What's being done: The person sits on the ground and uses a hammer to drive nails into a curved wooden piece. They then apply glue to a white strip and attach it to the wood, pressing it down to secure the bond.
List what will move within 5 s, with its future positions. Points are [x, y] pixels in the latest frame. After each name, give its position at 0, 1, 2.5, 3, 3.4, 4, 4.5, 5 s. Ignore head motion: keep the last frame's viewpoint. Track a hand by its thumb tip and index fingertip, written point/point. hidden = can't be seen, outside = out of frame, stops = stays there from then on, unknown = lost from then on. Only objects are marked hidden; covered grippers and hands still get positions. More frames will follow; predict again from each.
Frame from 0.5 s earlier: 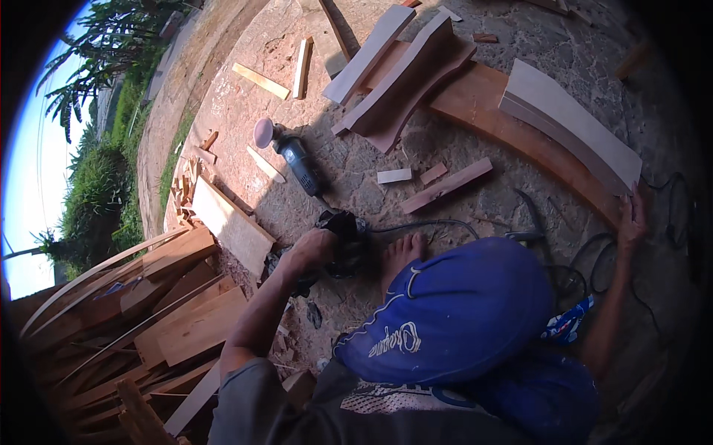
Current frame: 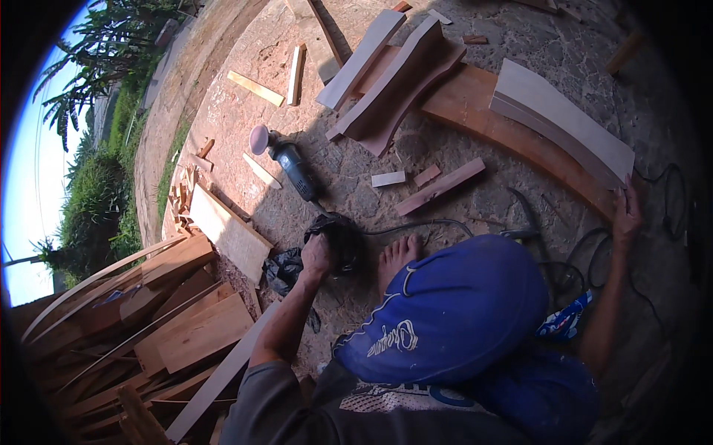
hammer with green handle: [519, 238] [519, 238] [519, 238] [519, 238] [532, 254] [639, 210] [638, 189] [649, 190]
left hand: [336, 240]/[334, 233] [348, 212]/[346, 206] [609, 159]/[608, 158] [609, 160]/[608, 159] stops
right hand: [621, 191]/[625, 175] [619, 192]/[624, 176] [613, 190]/[621, 174] [533, 255]/[549, 228] [521, 285]/[544, 257] [616, 256]/[642, 227] [619, 245]/[645, 208] [622, 245]/[652, 210]

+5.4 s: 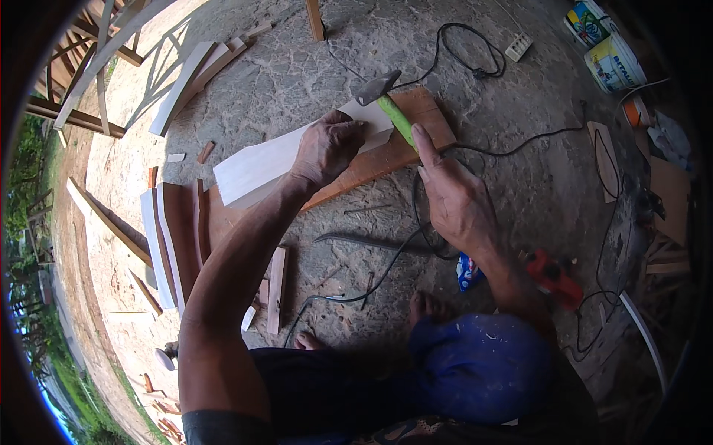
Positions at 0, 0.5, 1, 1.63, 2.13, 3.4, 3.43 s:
hammer with green handle: [397, 118] [387, 128] [399, 104] [387, 93] [359, 101] [369, 100] [374, 101]
left hand: [358, 138]/[363, 134] [359, 143]/[365, 129] [359, 135]/[360, 112] [358, 141]/[356, 113] [316, 143]/[322, 111] [245, 200]/[245, 197] [246, 200]/[246, 198]
right hand: [429, 180]/[420, 126] [426, 182]/[409, 129] [428, 168]/[420, 111] [399, 132]/[383, 110] [382, 132]/[366, 119] [403, 129]/[386, 114] [402, 128]/[384, 114]

